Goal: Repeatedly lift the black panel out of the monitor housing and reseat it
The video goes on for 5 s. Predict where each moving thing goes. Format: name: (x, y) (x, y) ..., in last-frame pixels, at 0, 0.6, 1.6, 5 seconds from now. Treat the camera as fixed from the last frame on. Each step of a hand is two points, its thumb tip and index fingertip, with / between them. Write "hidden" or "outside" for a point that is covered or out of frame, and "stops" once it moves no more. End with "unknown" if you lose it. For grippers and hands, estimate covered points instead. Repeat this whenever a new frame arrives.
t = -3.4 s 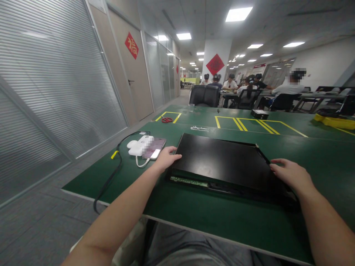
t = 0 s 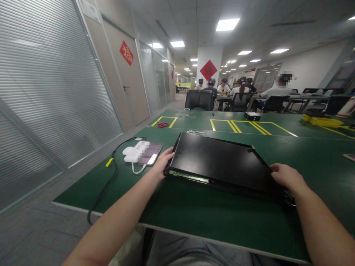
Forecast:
black display panel: (219, 160) (218, 160) (220, 154) (278, 148)
left hand: (178, 153)/(173, 147) (180, 154)/(180, 147) (181, 159)/(182, 142) (170, 167)/(180, 161)
right hand: (272, 175)/(268, 170) (270, 175)/(267, 170) (265, 164)/(266, 167) (309, 160)/(314, 157)

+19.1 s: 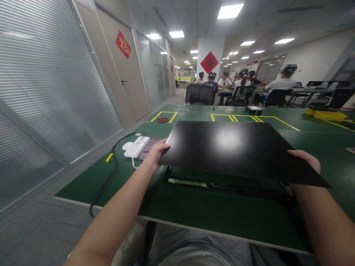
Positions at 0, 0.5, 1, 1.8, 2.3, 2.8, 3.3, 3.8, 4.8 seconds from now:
black display panel: (230, 148) (209, 150) (216, 154) (217, 156) (217, 157) (217, 157) (217, 158) (216, 158) (217, 160)
left hand: (170, 145)/(177, 140) (164, 142)/(169, 134) (174, 148)/(175, 142) (178, 151)/(179, 144) (179, 151)/(180, 146) (180, 151)/(179, 147) (180, 153)/(179, 148) (179, 152)/(179, 148) (178, 159)/(177, 154)

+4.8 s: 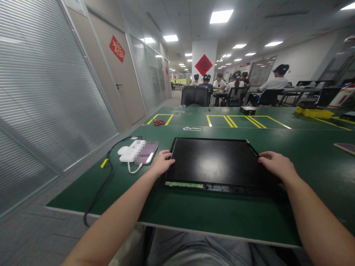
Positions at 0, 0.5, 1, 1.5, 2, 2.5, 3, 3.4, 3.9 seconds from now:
left hand: (175, 161)/(174, 156) (174, 162)/(174, 157) (170, 161)/(170, 153) (169, 161)/(169, 157) (167, 161)/(170, 158) (167, 161)/(169, 162) (169, 158)/(170, 156) (172, 153)/(169, 151) (173, 153)/(169, 148)

